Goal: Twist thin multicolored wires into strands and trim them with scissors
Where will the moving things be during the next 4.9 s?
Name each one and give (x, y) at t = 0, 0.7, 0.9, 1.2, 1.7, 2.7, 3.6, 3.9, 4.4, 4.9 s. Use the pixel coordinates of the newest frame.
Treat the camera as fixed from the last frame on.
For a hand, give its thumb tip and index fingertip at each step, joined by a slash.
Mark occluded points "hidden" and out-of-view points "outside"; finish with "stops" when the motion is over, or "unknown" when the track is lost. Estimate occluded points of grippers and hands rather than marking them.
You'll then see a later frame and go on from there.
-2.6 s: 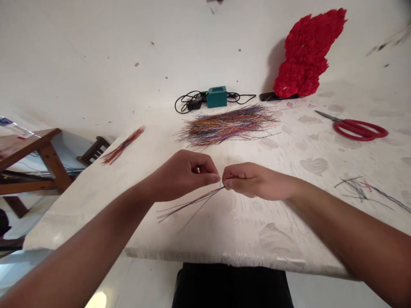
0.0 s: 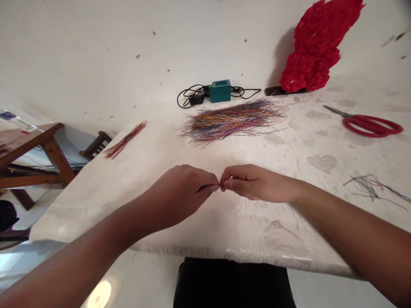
small strand of multicolored wires: (220, 185) (221, 186) (224, 182) (232, 167) (228, 161) (225, 175) (228, 194) (221, 202) (218, 197) (221, 203)
left hand: (215, 186)/(209, 199) (216, 183)/(210, 191) (209, 180)/(210, 187) (220, 174)/(218, 179) (227, 172)/(228, 177) (218, 177)/(214, 184) (226, 192)/(220, 195) (218, 199)/(214, 204) (213, 194)/(213, 204) (220, 209)/(214, 214)
right hand: (225, 183)/(224, 192) (225, 187)/(229, 192) (225, 184)/(231, 189) (229, 167)/(233, 175) (231, 159)/(233, 168) (225, 176)/(228, 183) (231, 193)/(233, 199) (226, 200)/(227, 206) (223, 195)/(225, 201) (224, 202)/(226, 209)

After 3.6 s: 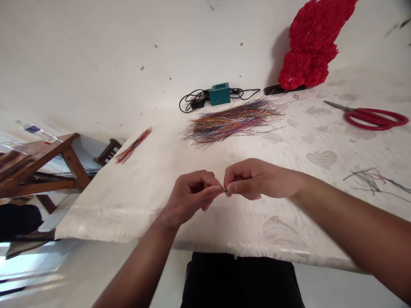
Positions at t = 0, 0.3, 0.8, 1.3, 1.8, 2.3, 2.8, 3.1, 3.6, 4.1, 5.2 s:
small strand of multicolored wires: (225, 191) (220, 199) (217, 194) (219, 200) (222, 203) (218, 210) (220, 209) (220, 207) (219, 206) (220, 204) (219, 215)
left hand: (222, 189)/(218, 192) (216, 196)/(213, 200) (211, 191)/(211, 201) (219, 205)/(213, 210) (214, 203)/(208, 213) (218, 216)/(209, 219) (216, 210)/(211, 219) (219, 208)/(205, 218) (220, 209)/(214, 212) (213, 203)/(217, 213) (215, 217)/(216, 222)
right hand: (227, 190)/(230, 195) (224, 197)/(226, 202) (221, 192)/(223, 198) (222, 199)/(225, 205) (225, 202)/(229, 210) (224, 208)/(224, 217) (225, 207)/(228, 215) (224, 205)/(227, 211) (224, 205)/(230, 212) (225, 204)/(229, 210) (225, 214)/(230, 222)

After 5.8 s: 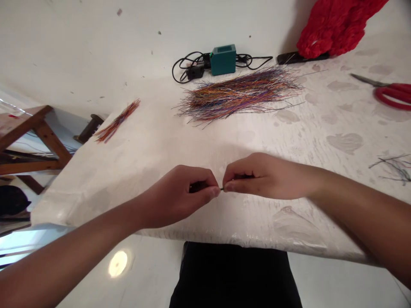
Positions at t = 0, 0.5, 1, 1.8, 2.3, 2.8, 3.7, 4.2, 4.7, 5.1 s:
small strand of multicolored wires: (222, 189) (223, 177) (228, 159) (227, 155) (225, 152) (224, 151) (227, 153) stops
left hand: (218, 189)/(211, 200) (218, 185)/(216, 191) (223, 161)/(226, 165) (219, 162)/(222, 153) (221, 154)/(221, 153) (220, 155)/(221, 160) (220, 157)/(223, 158) (222, 160)/(223, 160) (216, 161)/(222, 155) (222, 157)/(223, 157)
right hand: (228, 187)/(229, 195) (228, 174)/(230, 182) (231, 155)/(233, 166) (229, 152)/(235, 165) (231, 151)/(235, 163) (231, 153)/(222, 151) (231, 150)/(243, 162) (229, 155)/(238, 165) (229, 151)/(241, 164) (231, 156)/(235, 164)

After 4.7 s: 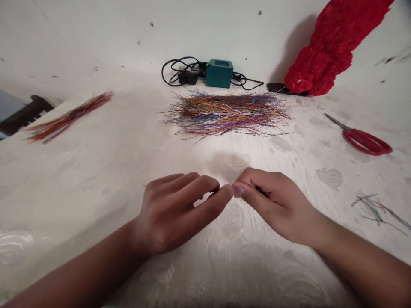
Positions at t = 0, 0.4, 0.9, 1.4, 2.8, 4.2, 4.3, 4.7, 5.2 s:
small strand of multicolored wires: (232, 189) (230, 189) (230, 194) (229, 197) (226, 188) (227, 194) (227, 195) (226, 200) (227, 200)
left hand: (217, 197)/(227, 193) (225, 192)/(227, 193) (224, 198)/(223, 204) (223, 192)/(220, 206) (216, 190)/(217, 195) (222, 196)/(223, 199) (222, 196)/(222, 201) (223, 201)/(217, 211) (224, 203)/(215, 209)
right hand: (234, 186)/(247, 202) (237, 192)/(239, 201) (238, 196)/(241, 205) (236, 196)/(241, 208) (237, 189)/(241, 197) (232, 197)/(235, 203) (233, 198)/(235, 203) (232, 201)/(235, 206) (232, 203)/(236, 209)

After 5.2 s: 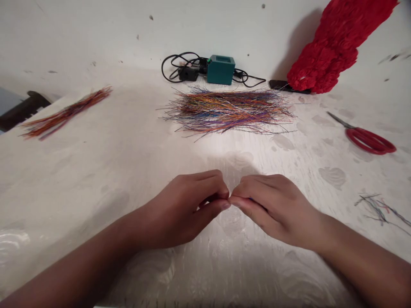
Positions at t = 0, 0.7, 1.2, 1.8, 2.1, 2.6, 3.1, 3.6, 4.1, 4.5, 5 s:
small strand of multicolored wires: (229, 199) (227, 184) (231, 169) (243, 160) (248, 163) (257, 167) (240, 186) (250, 174) (258, 167) (261, 170) (257, 183)
left hand: (226, 202)/(217, 208) (214, 187)/(215, 190) (203, 171)/(204, 174) (207, 169)/(205, 179) (213, 172)/(211, 186) (223, 185)/(224, 199) (233, 197)/(222, 215) (231, 197)/(221, 220) (229, 197)/(222, 218) (232, 202)/(221, 221) (258, 186)/(250, 203)
right hand: (234, 202)/(239, 208) (241, 183)/(247, 192) (251, 168)/(256, 178) (275, 140)/(286, 159) (285, 131)/(288, 155) (268, 146)/(284, 175) (249, 165)/(272, 200) (254, 153)/(272, 179) (267, 143)/(284, 165) (277, 135)/(292, 160) (268, 147)/(285, 183)

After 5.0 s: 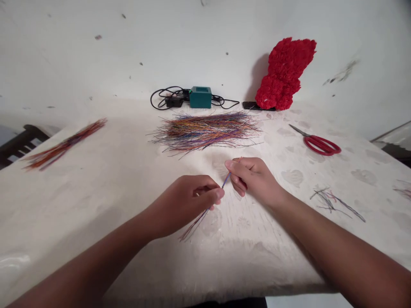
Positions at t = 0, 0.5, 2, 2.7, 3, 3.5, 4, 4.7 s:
small strand of multicolored wires: (221, 189) (222, 182) (241, 159) (254, 150) (255, 151) (255, 150) (251, 148) (247, 150)
left hand: (221, 191)/(218, 205) (219, 188)/(218, 201) (213, 184)/(207, 204) (214, 189)/(213, 205) (216, 189)/(213, 204) (215, 189)/(213, 200) (219, 194)/(224, 200) (218, 194)/(216, 204)
right hand: (225, 162)/(242, 187) (229, 158)/(241, 181) (214, 176)/(228, 196) (220, 169)/(233, 191) (216, 174)/(229, 196) (216, 175)/(229, 195) (218, 179)/(231, 196) (218, 182)/(233, 199)

